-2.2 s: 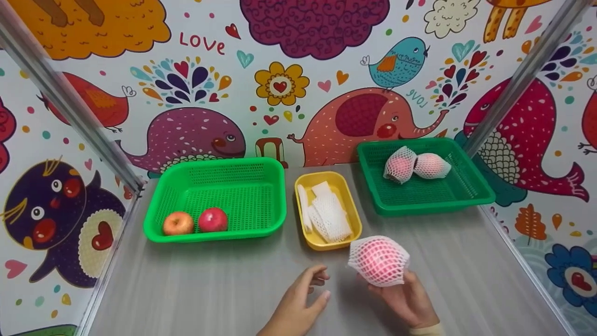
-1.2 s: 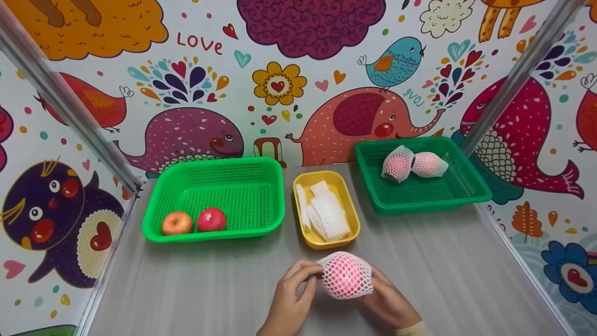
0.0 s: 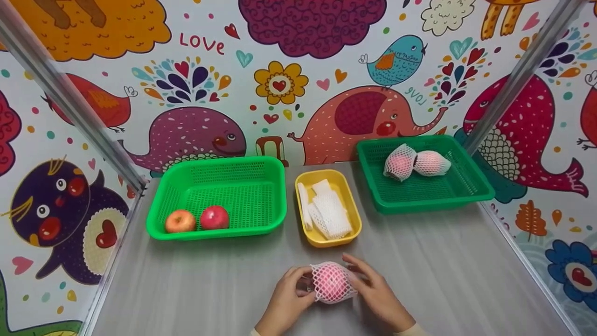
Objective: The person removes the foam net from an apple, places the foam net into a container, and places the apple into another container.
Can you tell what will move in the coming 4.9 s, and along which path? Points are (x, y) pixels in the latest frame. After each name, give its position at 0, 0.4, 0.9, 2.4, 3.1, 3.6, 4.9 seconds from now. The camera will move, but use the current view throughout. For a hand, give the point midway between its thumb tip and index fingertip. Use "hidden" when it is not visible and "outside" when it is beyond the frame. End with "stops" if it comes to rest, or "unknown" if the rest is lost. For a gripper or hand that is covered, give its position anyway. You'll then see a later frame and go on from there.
red apple: (330, 282) (326, 282) (323, 276) (311, 280) (311, 280) (310, 274) (243, 207)
white foam net: (333, 282) (332, 282) (339, 276) (322, 210) stops
left hand: (316, 287) (322, 287) (322, 280) (315, 286) (315, 284) (312, 276) (246, 209)
right hand: (343, 270) (330, 283) (342, 275) (323, 226) (307, 244) stops

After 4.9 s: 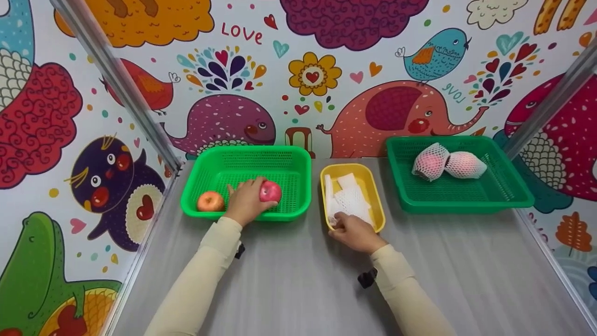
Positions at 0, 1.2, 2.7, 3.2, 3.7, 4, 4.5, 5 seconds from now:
left hand: (272, 195) (271, 198) (326, 227) (327, 224) (327, 220) stops
right hand: (331, 232) (330, 229) (430, 151) (427, 167) (426, 166) (425, 167) (424, 175) (423, 169)

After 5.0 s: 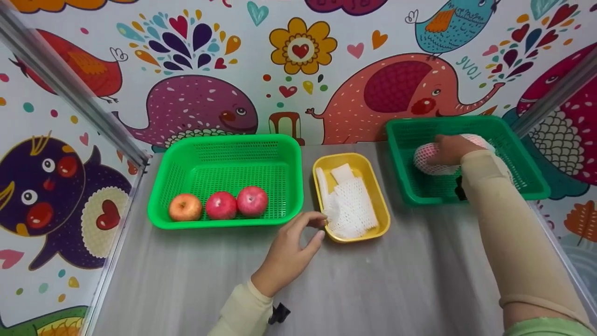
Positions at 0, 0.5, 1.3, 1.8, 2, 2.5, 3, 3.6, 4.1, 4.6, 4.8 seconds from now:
red apple: (431, 159) (433, 156) (393, 212) (366, 254) (359, 276) (344, 296) (340, 298) (337, 295) (332, 292) stops
white foam net: (431, 160) (433, 157) (396, 211) (369, 254) (362, 275) (348, 295) (347, 296) (350, 296) (357, 299) (394, 218) (375, 187)
left hand: (326, 229) (331, 221) (354, 231) (345, 245) (340, 268) (332, 292) (325, 292) (331, 289) stops
right hand: (429, 158) (430, 156) (391, 203) (361, 239) (354, 257) (341, 279) (349, 289) (350, 293) (365, 291) (398, 222) (376, 200)

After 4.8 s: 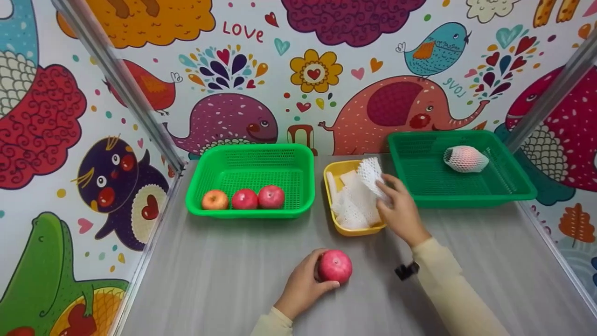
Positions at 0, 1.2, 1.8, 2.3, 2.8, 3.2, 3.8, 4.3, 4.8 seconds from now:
red apple: (335, 267) (321, 240) (247, 168) (231, 176) (234, 181) stops
white foam net: (372, 178) (347, 185) (346, 185) (346, 184) (345, 182) (355, 182) stops
left hand: (335, 271) (319, 244) (252, 171) (230, 175) (234, 180) (247, 174) (313, 224) (341, 230) (324, 228)
right hand: (376, 194) (343, 207) (339, 207) (342, 205) (340, 202) (352, 203) (417, 181) (468, 147) (468, 160)

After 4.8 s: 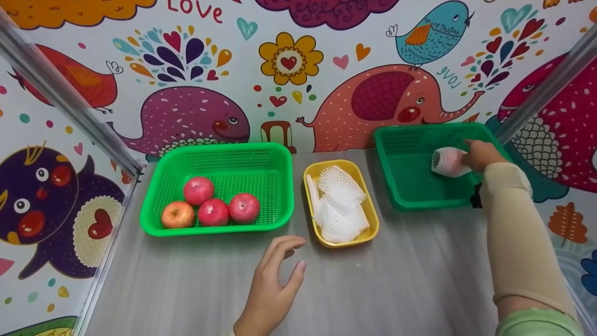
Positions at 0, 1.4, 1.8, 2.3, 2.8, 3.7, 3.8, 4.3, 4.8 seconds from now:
red-yellow apple: (451, 161) (449, 174) (452, 164) (446, 166) (365, 240) (327, 274) (326, 274) (303, 281) (293, 288)
white foam net: (451, 161) (449, 175) (452, 165) (445, 168) (362, 241) (336, 278) (335, 276) (350, 274) (337, 280)
left hand: (307, 255) (303, 260) (300, 255) (300, 237) (331, 251) (327, 282) (323, 284) (304, 287) (297, 295)
right hand: (460, 158) (452, 174) (454, 166) (444, 171) (363, 247) (329, 282) (329, 282) (355, 272) (344, 300)

